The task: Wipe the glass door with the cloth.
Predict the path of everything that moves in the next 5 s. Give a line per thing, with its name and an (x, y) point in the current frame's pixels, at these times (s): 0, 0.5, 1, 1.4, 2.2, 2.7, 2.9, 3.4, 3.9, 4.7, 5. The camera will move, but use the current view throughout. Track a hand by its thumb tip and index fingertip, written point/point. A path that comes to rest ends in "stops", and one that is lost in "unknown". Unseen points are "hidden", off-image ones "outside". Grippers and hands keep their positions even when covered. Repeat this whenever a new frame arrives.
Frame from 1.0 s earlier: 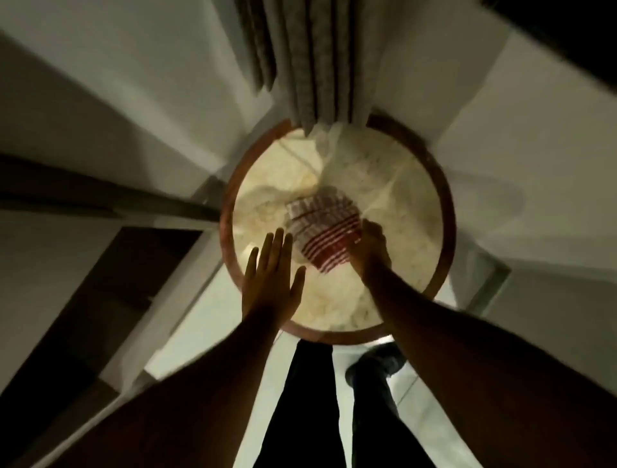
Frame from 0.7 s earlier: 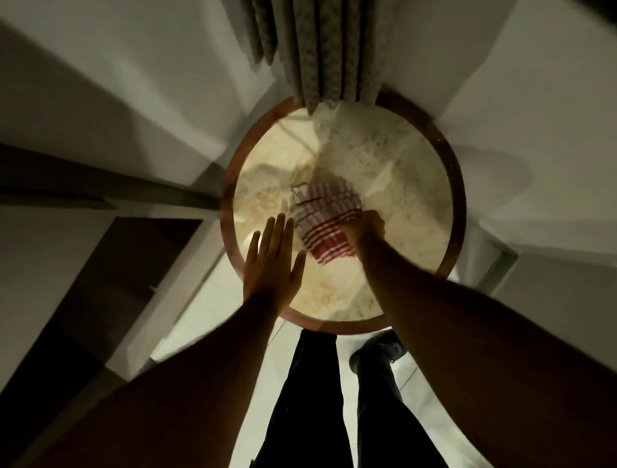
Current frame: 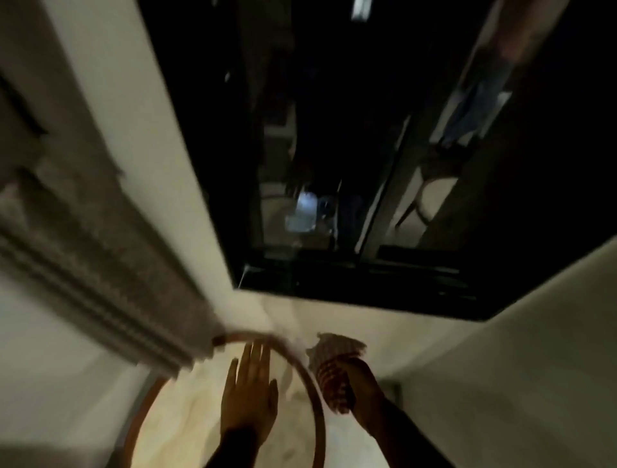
red and white checked cloth: (367, 325) outside outside outside outside hidden outside outside outside outside outside

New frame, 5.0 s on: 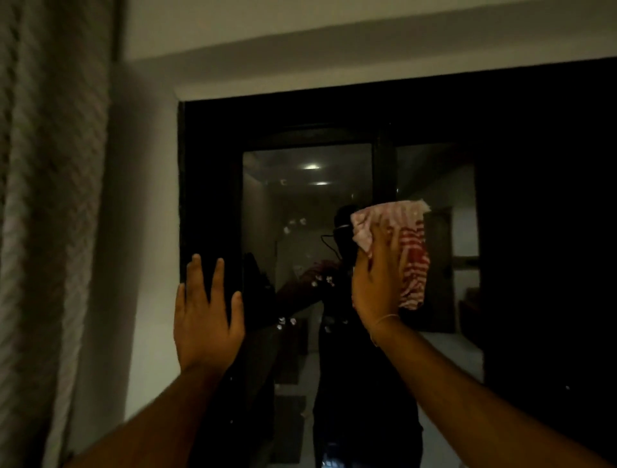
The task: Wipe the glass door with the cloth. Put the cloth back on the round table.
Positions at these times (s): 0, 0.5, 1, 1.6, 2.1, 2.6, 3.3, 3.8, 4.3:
red and white checked cloth: (397, 246) (313, 370) (290, 180) (330, 290) (263, 249) (312, 350) (289, 177) (283, 320) outside
left hand: (235, 292)/(214, 259) (240, 305)/(224, 263) (234, 305)/(219, 264) (239, 306)/(218, 263) (238, 305)/(214, 263) (238, 310)/(219, 265) (238, 311)/(226, 267) (234, 439)/(235, 388) outside
right hand: (359, 246)/(377, 221) (302, 396)/(285, 379) (266, 212)/(260, 181) (314, 319)/(299, 290) (246, 284)/(241, 252) (293, 394)/(282, 368) (272, 206)/(263, 188) (263, 330)/(248, 324) outside

